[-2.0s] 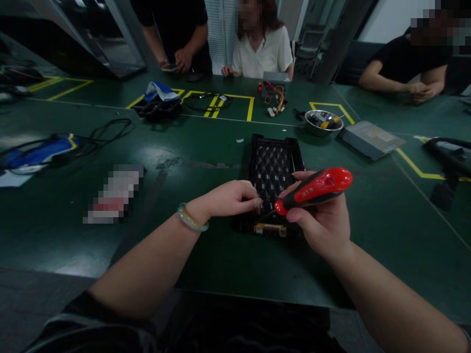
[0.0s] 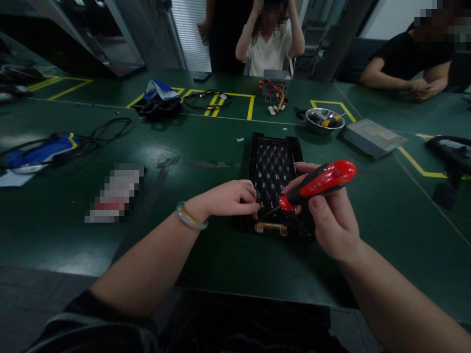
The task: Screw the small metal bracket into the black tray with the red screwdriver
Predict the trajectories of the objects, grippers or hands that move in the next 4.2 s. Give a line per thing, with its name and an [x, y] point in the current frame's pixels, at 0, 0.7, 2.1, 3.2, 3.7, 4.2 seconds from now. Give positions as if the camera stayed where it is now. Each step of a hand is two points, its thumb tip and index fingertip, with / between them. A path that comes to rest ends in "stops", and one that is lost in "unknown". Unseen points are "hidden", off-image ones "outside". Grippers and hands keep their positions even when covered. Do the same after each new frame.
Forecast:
red and black screwdriver: [314, 184] [318, 186] [374, 164] [370, 164] [374, 166] [371, 175]
left hand: [261, 210]/[258, 218] [260, 210]/[258, 218] [260, 210]/[258, 218] [260, 208]/[257, 218] [263, 202]/[265, 206] [273, 200]/[276, 198]
right hand: [305, 199]/[300, 172] [294, 202]/[308, 172] [360, 162]/[362, 162] [356, 157]/[363, 159] [363, 156]/[370, 160] [346, 165]/[357, 169]

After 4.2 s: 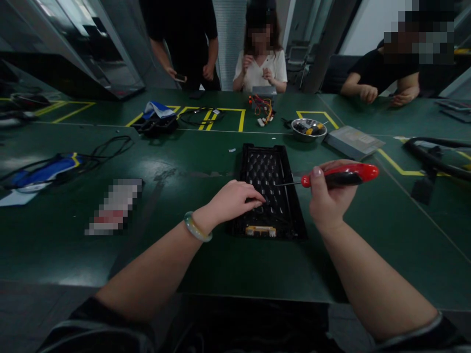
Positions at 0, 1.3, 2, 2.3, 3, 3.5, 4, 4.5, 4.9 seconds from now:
red and black screwdriver: [335, 176] [326, 181] [330, 178] stops
left hand: [261, 204]/[264, 202] [261, 204]/[266, 204] [276, 224]/[278, 227] [276, 225]/[276, 224] [278, 225]/[275, 224] [277, 226]/[274, 226] [276, 222]/[274, 223] [272, 227]/[271, 230] [276, 225]/[274, 227]
right hand: [314, 169]/[325, 172] [305, 177]/[314, 180] [308, 175]/[318, 178] [306, 175]/[317, 179] [307, 176]/[320, 178] [306, 176]/[318, 177] [306, 176]/[319, 176] stops

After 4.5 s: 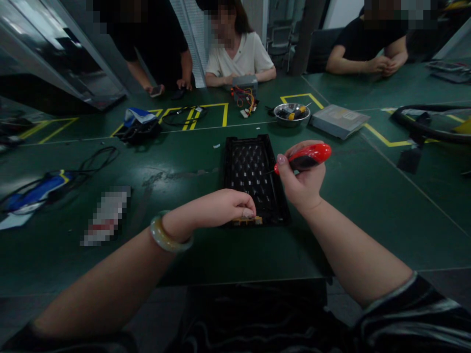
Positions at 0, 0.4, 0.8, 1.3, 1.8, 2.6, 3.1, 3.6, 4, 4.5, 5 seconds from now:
red and black screwdriver: [302, 159] [301, 159] [301, 160] [301, 160] [301, 160] [301, 160] [302, 159] [308, 154] [302, 157] [301, 157] [312, 157]
left hand: [253, 215]/[254, 218] [257, 212]/[258, 215] [261, 211]/[260, 213] [260, 213]/[260, 213] [261, 211]/[260, 210] [264, 213]/[261, 216] [263, 213]/[261, 215] [263, 210]/[263, 211] [260, 212]/[260, 211] [258, 217]/[258, 216] [252, 214]/[255, 213]
right hand: [279, 160]/[290, 158] [279, 159]/[291, 157] [279, 159]/[291, 157] [279, 160]/[291, 157] [278, 160]/[290, 157] [278, 161]/[290, 157] [279, 160]/[291, 157] [289, 154]/[298, 150] [282, 158]/[293, 154] [281, 158]/[291, 154] [290, 156]/[299, 153]

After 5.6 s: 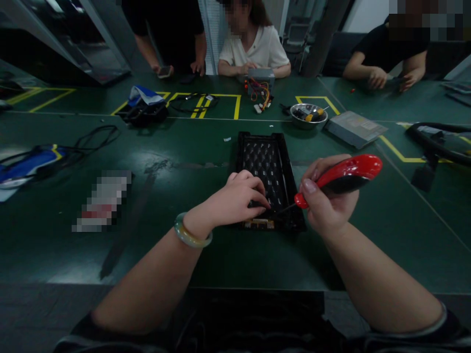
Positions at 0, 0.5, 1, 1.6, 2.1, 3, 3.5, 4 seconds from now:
red and black screwdriver: [333, 180] [329, 179] [318, 172] [316, 173] [313, 172] [307, 170] [305, 165] [312, 171]
left hand: [266, 210]/[269, 209] [269, 218]/[272, 216] [269, 217]/[271, 215] [269, 217]/[271, 215] [258, 179]/[258, 180] [255, 180]/[254, 182] stops
right hand: [303, 183]/[314, 179] [299, 181]/[310, 179] [287, 184]/[300, 171] [283, 192]/[298, 169] unknown

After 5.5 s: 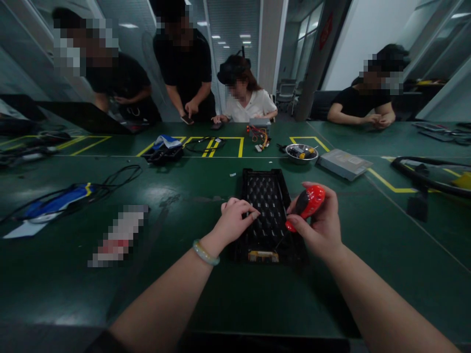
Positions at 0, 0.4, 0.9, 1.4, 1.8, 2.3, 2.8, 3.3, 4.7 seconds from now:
red and black screwdriver: [303, 208] [302, 208] [300, 207] [301, 203] [301, 203] [309, 203] [325, 191] [307, 196] [314, 194]
left hand: [259, 214]/[258, 216] [260, 213]/[259, 216] [259, 214]/[258, 216] [259, 214]/[259, 216] [259, 214]/[258, 216] [259, 214]/[258, 216] [265, 222]/[267, 222] [273, 228]/[271, 226] [243, 197]/[244, 193]
right hand: [288, 219]/[306, 186] [297, 217]/[303, 187] [291, 219]/[303, 183] [291, 214]/[304, 182] [291, 212]/[305, 182] [300, 208]/[316, 181] [317, 188]/[339, 180] [295, 201]/[313, 182] [301, 195]/[307, 195]

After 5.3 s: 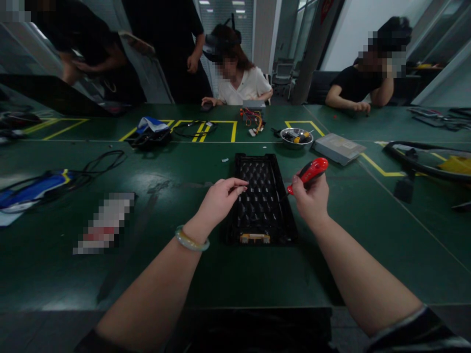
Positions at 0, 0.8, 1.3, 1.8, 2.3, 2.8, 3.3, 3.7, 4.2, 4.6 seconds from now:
left hand: [242, 189]/[248, 184] [242, 190]/[249, 185] [244, 192]/[247, 188] [263, 214]/[267, 208] [277, 240]/[282, 237] [272, 234]/[279, 235] [275, 236]/[280, 236] [270, 238]/[281, 237] [272, 236]/[282, 234] [274, 230]/[278, 230]

